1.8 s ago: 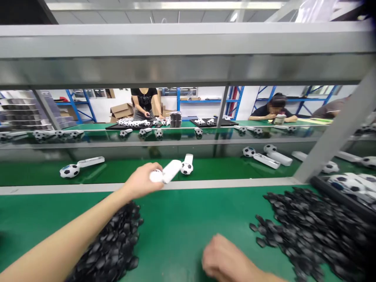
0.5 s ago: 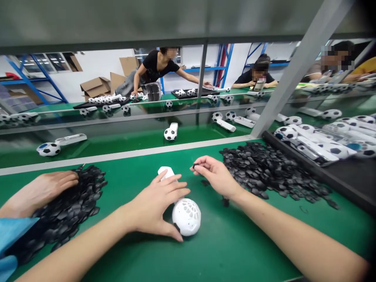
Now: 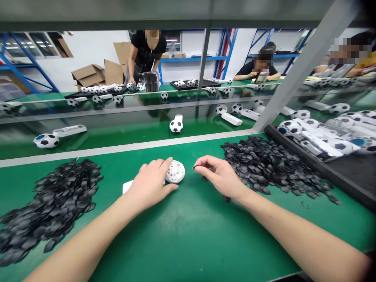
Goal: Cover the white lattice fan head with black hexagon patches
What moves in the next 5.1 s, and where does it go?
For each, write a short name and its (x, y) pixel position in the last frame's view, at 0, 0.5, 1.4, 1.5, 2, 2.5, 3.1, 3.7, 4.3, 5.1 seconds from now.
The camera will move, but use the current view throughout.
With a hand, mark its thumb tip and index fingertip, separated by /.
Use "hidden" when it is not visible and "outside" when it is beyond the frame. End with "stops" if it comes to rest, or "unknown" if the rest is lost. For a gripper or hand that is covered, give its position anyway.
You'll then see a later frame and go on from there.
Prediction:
white soccer-ball handheld fan: (157, 178) (174, 181) (177, 181) (177, 181) (163, 171) (169, 175) (170, 176) (169, 176) (168, 176) (170, 170)
black hexagon patch: (195, 167) (182, 192) (183, 189) (183, 189) (167, 182) (171, 187) (171, 190) (170, 190) (169, 189) hidden
black hexagon patch: hidden hidden hidden hidden hidden (190, 182) (183, 190) (183, 191) (181, 192) (169, 187)
left hand: (174, 186)/(171, 161) (189, 196)/(180, 170) (187, 190)/(182, 173) (183, 191)/(182, 170) (165, 183)/(179, 164) (187, 201)/(184, 170) (190, 198)/(186, 172) (186, 200)/(185, 172) (184, 197)/(183, 173) (182, 193)/(183, 173)
right hand: (196, 168)/(196, 169) (183, 193)/(186, 194) (182, 189)/(181, 170) (186, 180)/(186, 168) (205, 170)/(203, 172) (193, 182)/(191, 182) (186, 191)/(182, 170) (184, 192)/(182, 176) (183, 194)/(180, 172) (204, 178)/(203, 176)

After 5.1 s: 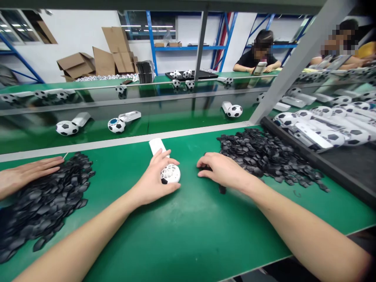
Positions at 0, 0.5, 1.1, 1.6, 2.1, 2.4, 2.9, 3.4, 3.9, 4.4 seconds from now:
white soccer-ball handheld fan: (165, 163) (175, 167) (174, 166) (176, 165) (176, 166) (175, 166) (175, 166) (175, 167) (173, 159) (179, 164)
black hexagon patch: hidden hidden hidden (196, 167) (186, 178) (177, 185) (176, 184) (177, 184) (164, 176) (158, 176)
left hand: (177, 186)/(178, 166) (175, 192)/(185, 169) (178, 190)/(183, 169) (179, 188)/(184, 171) (178, 189)/(184, 170) (180, 190)/(184, 170) (181, 191)/(184, 170) (178, 186)/(181, 168) (171, 180)/(173, 160) (169, 183)/(175, 163)
right hand: (200, 171)/(199, 169) (201, 173)/(199, 172) (203, 173)/(204, 175) (197, 167)/(192, 169) (188, 178)/(186, 179) (182, 186)/(180, 188) (180, 184)/(183, 184) (180, 176)/(187, 174) (190, 182)/(188, 181) (197, 175)/(188, 174)

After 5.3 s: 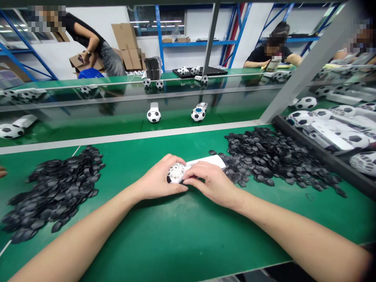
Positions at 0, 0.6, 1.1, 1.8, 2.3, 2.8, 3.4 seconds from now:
white soccer-ball handheld fan: (193, 168) (194, 169) (191, 167) (183, 159) (181, 165) (181, 164) (176, 165)
left hand: (187, 188)/(188, 168) (184, 186)/(187, 169) (181, 183)/(184, 165) (167, 157)/(168, 143) (170, 154)/(168, 147) (175, 160)/(176, 151) (178, 160)/(180, 159)
right hand: (186, 180)/(185, 183) (185, 179)/(187, 182) (184, 175)/(186, 170) (195, 167)/(195, 159) (192, 173)/(187, 170) (193, 167)/(184, 164) (192, 173)/(180, 164)

